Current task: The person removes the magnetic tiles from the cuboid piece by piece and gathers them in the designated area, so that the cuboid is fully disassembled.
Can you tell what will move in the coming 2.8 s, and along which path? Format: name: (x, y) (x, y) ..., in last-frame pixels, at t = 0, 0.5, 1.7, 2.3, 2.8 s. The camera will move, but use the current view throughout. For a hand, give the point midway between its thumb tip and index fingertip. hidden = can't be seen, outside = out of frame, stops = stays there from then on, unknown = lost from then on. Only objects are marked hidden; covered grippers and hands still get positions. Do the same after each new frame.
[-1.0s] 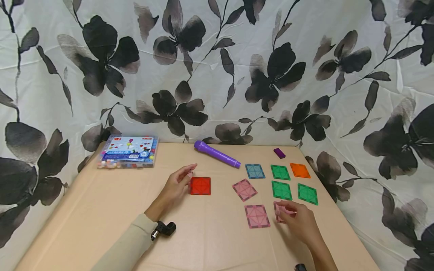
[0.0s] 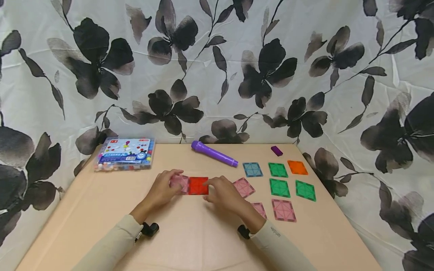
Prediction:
red square magnetic tile: (198, 185) (198, 185) (228, 184) (282, 194) (306, 206)
pink square magnetic tile: (180, 184) (179, 185) (184, 183) (192, 182) (197, 183)
left hand: (179, 179) (181, 186) (186, 186) (195, 183) (199, 184)
right hand: (202, 193) (196, 189) (227, 187) (282, 198) (307, 209)

